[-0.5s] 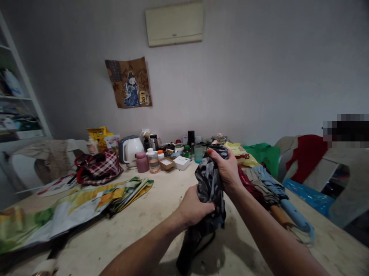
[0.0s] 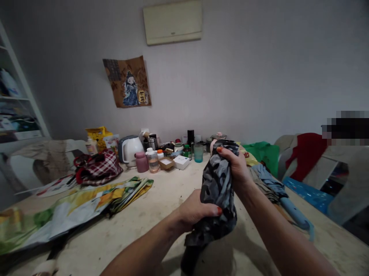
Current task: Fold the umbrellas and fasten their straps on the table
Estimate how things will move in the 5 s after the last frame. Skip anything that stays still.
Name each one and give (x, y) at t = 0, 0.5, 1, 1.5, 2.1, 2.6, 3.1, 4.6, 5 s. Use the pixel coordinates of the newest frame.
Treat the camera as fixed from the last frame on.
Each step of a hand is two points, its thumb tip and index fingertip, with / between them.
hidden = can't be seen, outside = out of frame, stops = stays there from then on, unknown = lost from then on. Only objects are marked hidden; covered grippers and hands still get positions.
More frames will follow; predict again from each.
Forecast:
gray camouflage umbrella: (216, 198) (206, 183) (207, 184) (207, 183) (207, 180) (199, 184) (202, 184) (219, 202) (209, 195)
left hand: (222, 215)/(224, 203) (210, 200)/(206, 189) (214, 207)/(211, 200) (213, 204)/(212, 187) (213, 205)/(211, 193) (206, 199)/(206, 185) (209, 200)/(206, 190) (212, 257)/(230, 235) (212, 224)/(220, 209)
right hand: (218, 149)/(221, 143) (203, 156)/(212, 150) (207, 155)/(213, 150) (208, 157)/(211, 156) (203, 158)/(209, 155) (191, 166)/(198, 159) (194, 165)/(203, 158) (242, 194)/(193, 170) (213, 170)/(198, 162)

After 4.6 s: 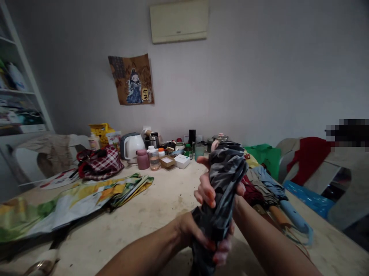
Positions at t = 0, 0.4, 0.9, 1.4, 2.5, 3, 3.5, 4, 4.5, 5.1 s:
gray camouflage umbrella: (219, 201) (210, 193) (205, 189) (205, 187) (207, 197) (205, 192) (183, 178) (181, 177) (186, 179) (187, 176)
left hand: (211, 253)/(230, 233) (212, 222)/(220, 208) (208, 209)/(208, 182) (218, 208)/(214, 193) (201, 229)/(216, 216) (204, 225)/(212, 211) (190, 182)/(189, 182) (188, 182)/(187, 179) (194, 191)/(194, 180) (196, 186)/(191, 178)
right hand: (243, 192)/(195, 169) (215, 168)/(200, 161) (200, 163)/(205, 163) (198, 166)/(203, 165) (195, 194)/(182, 189) (192, 192)/(188, 190) (199, 178)/(201, 188) (197, 176)/(200, 186) (195, 179)/(201, 188) (194, 176)/(199, 187)

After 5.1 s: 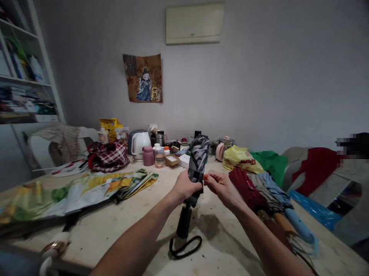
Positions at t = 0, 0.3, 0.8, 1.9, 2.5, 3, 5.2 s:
gray camouflage umbrella: (195, 175) (194, 171) (195, 171) (195, 175) (257, 180) (259, 183) hidden
yellow-green floral umbrella: (82, 194) (82, 194) (82, 194) hidden hidden hidden (228, 148)
left hand: (203, 185)/(198, 177) (201, 183)/(193, 174) (200, 184)/(193, 175) (199, 175)/(197, 174) (207, 191)/(208, 187) (207, 194)/(209, 188) (215, 191)/(209, 177)
right hand: (203, 174)/(207, 186) (202, 179)/(207, 190) (200, 181)/(203, 189) (195, 190)/(197, 173) (258, 186)/(259, 175) (253, 187)/(253, 177) unknown

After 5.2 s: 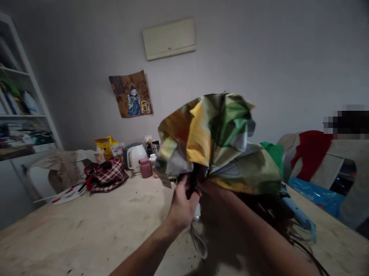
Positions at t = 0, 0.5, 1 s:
left hand: (201, 194)/(197, 181) (197, 183)/(192, 173) (207, 208)/(199, 198)

